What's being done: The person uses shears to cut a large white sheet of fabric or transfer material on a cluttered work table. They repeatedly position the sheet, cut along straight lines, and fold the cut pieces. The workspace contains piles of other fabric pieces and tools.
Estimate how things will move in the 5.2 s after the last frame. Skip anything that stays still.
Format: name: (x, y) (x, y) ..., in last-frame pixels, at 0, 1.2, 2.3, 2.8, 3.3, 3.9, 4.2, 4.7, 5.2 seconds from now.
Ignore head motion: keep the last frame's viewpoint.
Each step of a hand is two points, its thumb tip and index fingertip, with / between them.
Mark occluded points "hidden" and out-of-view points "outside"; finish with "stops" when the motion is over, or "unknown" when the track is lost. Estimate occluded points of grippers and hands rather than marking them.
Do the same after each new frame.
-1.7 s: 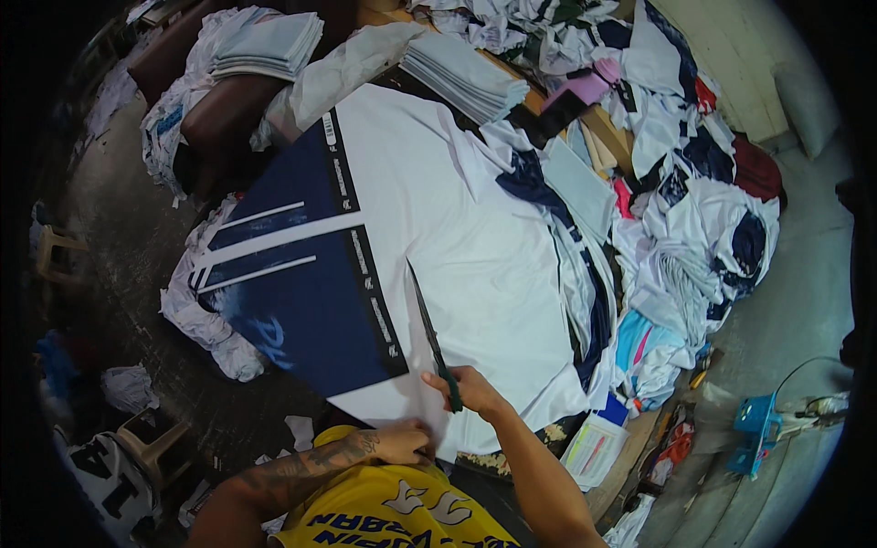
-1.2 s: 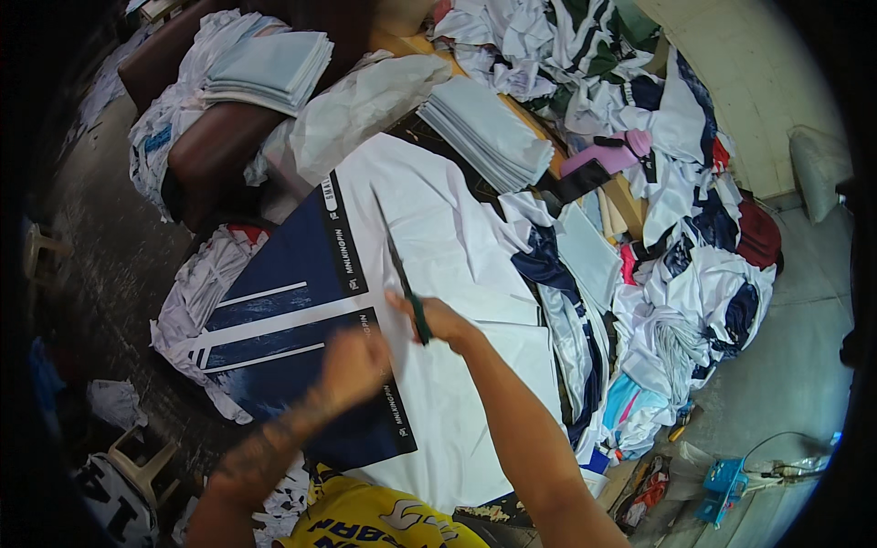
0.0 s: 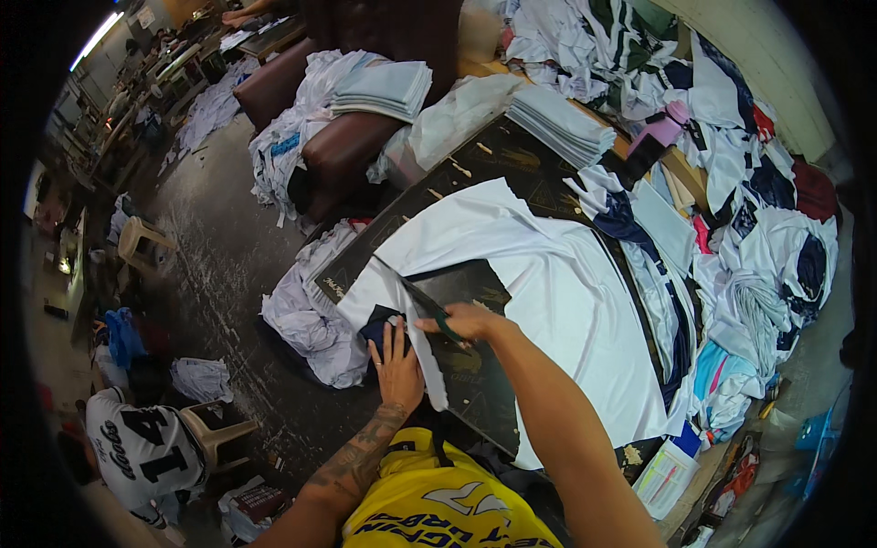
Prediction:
large green-handled shears: (429, 306) (654, 496) stops
navy printed fabric panel with PHA lettering and swoosh: (388, 326) hidden hidden (372, 181) (418, 405) (458, 435) (588, 375) (619, 239) (716, 245)
navy printed fabric panel with NTOM lettering and number 0: hidden (489, 244) (533, 317) (562, 297) (685, 547) stops
bunch of navy and white fabric scraps: (644, 267) (653, 309) hidden hidden hidden hidden hidden hidden hidden
left hand: (419, 363)/(411, 334) (555, 197)/(537, 180) (408, 206)/(402, 184) (371, 189)/(367, 167) (495, 313)/(479, 294) (450, 260)/(429, 151) (623, 123)/(686, 94) (661, 29)/outside (444, 51)/(449, 38)
right hand: (420, 329)/(451, 333) (632, 410)/(645, 412) (603, 374)/(630, 361) (610, 409)/(635, 394) (546, 414)/(570, 365) (608, 441)/(608, 433) (594, 453)/(647, 393) (565, 437)/(585, 403) (752, 425)/(766, 424)

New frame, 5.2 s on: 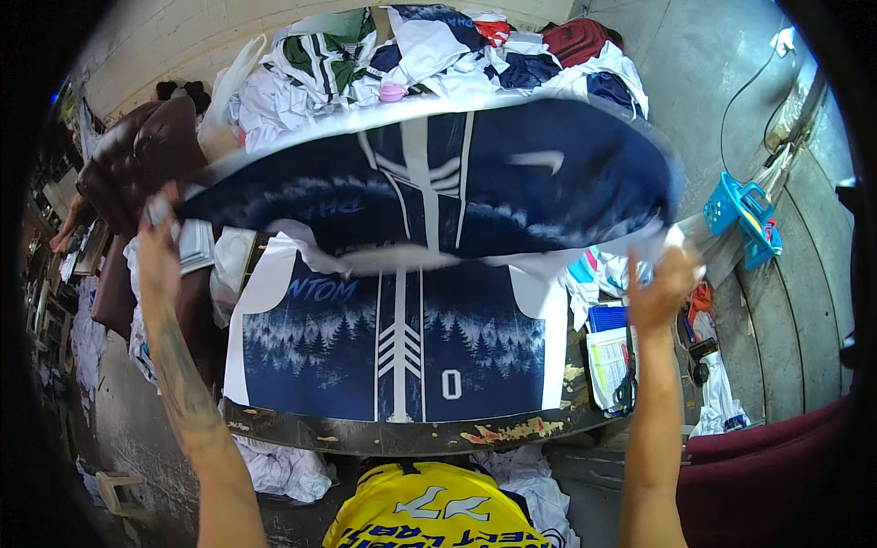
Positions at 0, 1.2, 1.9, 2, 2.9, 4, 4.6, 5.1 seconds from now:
navy printed fabric panel with PHA lettering and swoosh: (425, 185) (399, 316) (390, 161) (435, 165) (513, 359) (386, 314) (381, 337) (384, 332)
navy printed fabric panel with NTOM lettering and number 0: (400, 336) hidden (383, 249) (399, 264) (513, 491) hidden hidden hidden
left hand: (177, 214)/(177, 197) (307, 423)/(264, 390) (220, 276)/(217, 261) (184, 260)/(186, 249) unknown
right hand: (641, 264)/(655, 251) (564, 383)/(578, 381) (741, 27)/(737, 24) (754, 79)/(749, 80) (714, 361)/(706, 356) (564, 396)/(568, 394) (499, 399)/(506, 389) (494, 441)/(500, 433)

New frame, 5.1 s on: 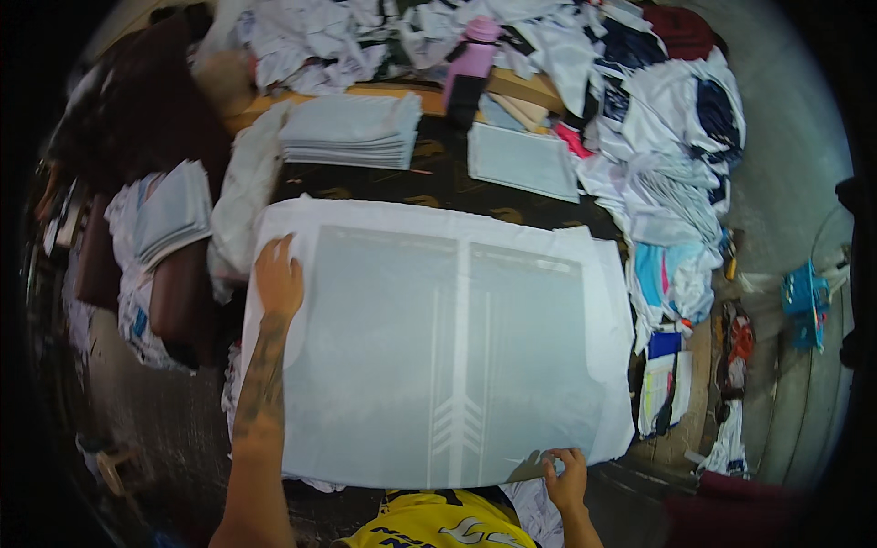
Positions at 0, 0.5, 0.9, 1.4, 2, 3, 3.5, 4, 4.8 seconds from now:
large green-handled shears: (666, 408) (666, 408) (661, 403) (651, 470) (547, 493) (580, 440) (621, 406) (613, 392) (579, 412)
navy printed fabric panel with PHA lettering and swoosh: (445, 345) (448, 352) (461, 345) (492, 357) (516, 383) (498, 364) (490, 356) (486, 364) (476, 346)
left hand: (299, 258)/(291, 229) (444, 288)/(451, 253) (522, 240)/(527, 225) (549, 445)/(548, 439) (540, 468)/(544, 461) (539, 473)/(545, 462) (562, 396)/(568, 385) (570, 432)/(575, 419) (542, 452)/(551, 444)
right hand: (545, 462)/(551, 454) (622, 433)/(634, 426) (651, 427)/(663, 414) (630, 479)/(634, 476) (520, 524)/(525, 514) (554, 463)/(555, 483) (632, 435)/(632, 429) (628, 422)/(637, 410) (563, 447)/(571, 459)

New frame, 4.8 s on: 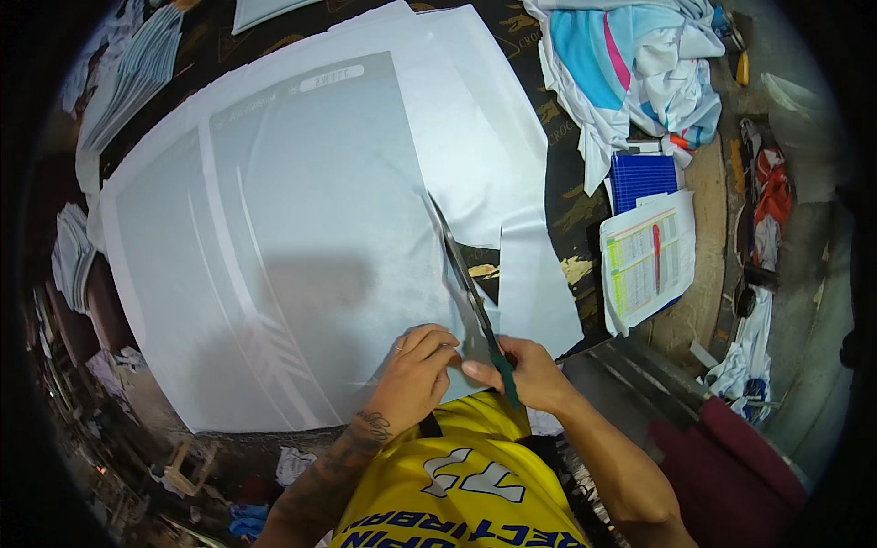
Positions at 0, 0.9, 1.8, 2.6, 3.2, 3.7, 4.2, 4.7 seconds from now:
large green-handled shears: (480, 312) (429, 175) (466, 48) (411, 55) (332, 70) (265, 89) (215, 115) (175, 140)
navy printed fabric panel with PHA lettering and swoosh: (302, 240) (290, 227) (277, 205) (268, 218) (264, 231) (196, 240) (232, 239) (249, 247)
left hand: (442, 371)/(453, 358) (441, 380)/(452, 373) (412, 141)/(399, 101) (411, 133)/(401, 99) (428, 129)/(408, 103) (176, 204)/(163, 192) (318, 278)/(318, 266) (350, 296)/(356, 281)
right hand: (463, 369)/(493, 378) (396, 202)/(433, 241) (522, 67)/(526, 57) (456, 75)/(489, 49) (359, 90)/(400, 56) (282, 115)/(324, 70) (218, 143)/(252, 92) (181, 166)/(199, 115)

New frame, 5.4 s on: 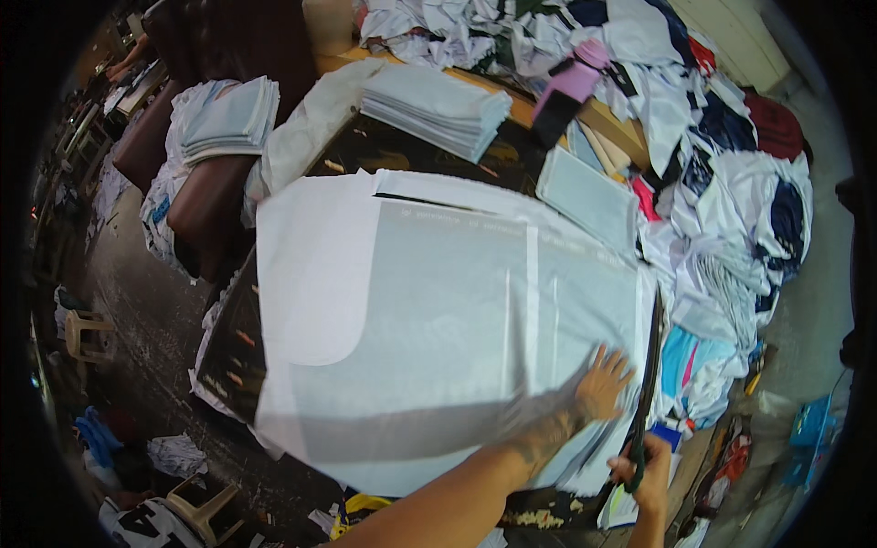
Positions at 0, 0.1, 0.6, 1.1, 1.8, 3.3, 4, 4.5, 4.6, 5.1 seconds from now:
large green-handled shears: (639, 432) (622, 466) (485, 535) (408, 533) (378, 491) (301, 432) (365, 456) (396, 422) (396, 401) (395, 332)
navy printed fabric panel with PHA lettering and swoosh: (466, 336) (469, 344) (480, 330) (478, 353) (487, 346) (490, 369) (491, 366) (495, 355) (494, 349) (501, 355)
white fabric border offcut: hidden hidden hidden hidden hidden (349, 308) (340, 289) (332, 298) (333, 295) (334, 291)
left hand: (616, 415)/(629, 370) (607, 391)/(618, 353) (342, 460)/(352, 454) (366, 492)/(371, 490) (366, 499)/(369, 496) (321, 359)/(311, 336) (314, 367)/(304, 341) (313, 375)/(305, 343) (314, 376)/(305, 343) (318, 382)/(309, 350)
right hand: (606, 454)/(620, 459) (594, 499)/(602, 506) outside/(490, 543) outside/(414, 543) (365, 521)/(385, 525) (264, 427)/(254, 445) (330, 475)/(338, 496) (369, 447)/(386, 467) (372, 435)/(390, 458) (368, 358)/(390, 389)

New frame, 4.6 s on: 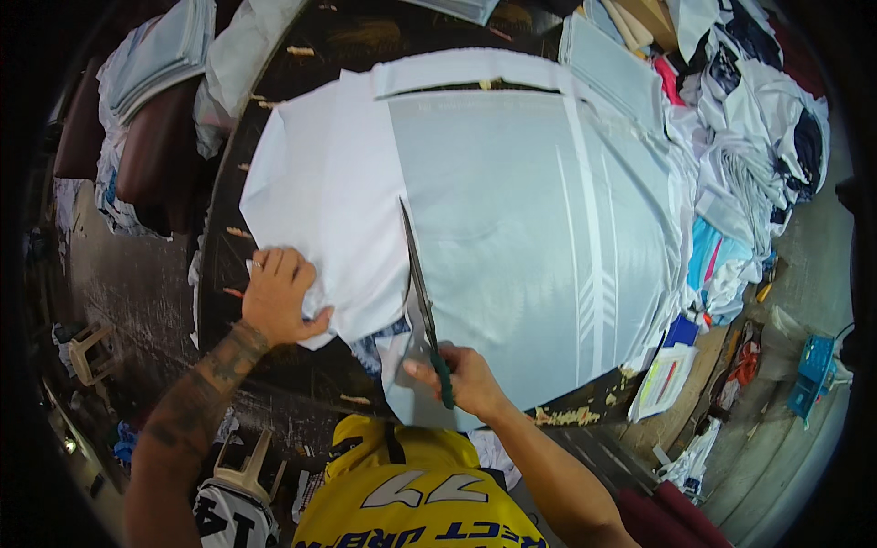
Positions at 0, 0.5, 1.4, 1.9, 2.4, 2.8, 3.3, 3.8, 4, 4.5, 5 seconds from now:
large green-handled shears: (428, 318) (414, 236) (555, 398) (581, 437) (563, 394) (567, 457) (539, 430) (531, 462) (514, 483) (490, 440) (493, 436)
navy printed fabric panel with PHA lettering and swoosh: (514, 233) (523, 240) (536, 298) (440, 307) (463, 289) (499, 262) (492, 242) (490, 285) (499, 299) stops
white fabric border offcut: (326, 205) (325, 199) (684, 375) (581, 415) (581, 415) hidden hidden hidden hidden hidden hidden
left hand: (325, 309)/(307, 275) (331, 316)/(312, 281) (544, 452)/(563, 410) (392, 341)/(392, 311) (617, 229)/(634, 217) (609, 264)/(626, 219) (343, 324)/(305, 290) (551, 387)/(573, 370) (516, 353)/(530, 329) (456, 412)/(467, 401) (453, 429)/(464, 417)
right hand: (411, 367)/(431, 383) (390, 279)/(419, 306) (524, 438)/(516, 453) (555, 450)/(549, 462) (538, 412)/(544, 411) (551, 458)/(556, 461) (514, 463)/(518, 470) (508, 496)/(519, 501) (495, 511)/(510, 511) (480, 482)/(492, 473) (477, 474)/(493, 476)

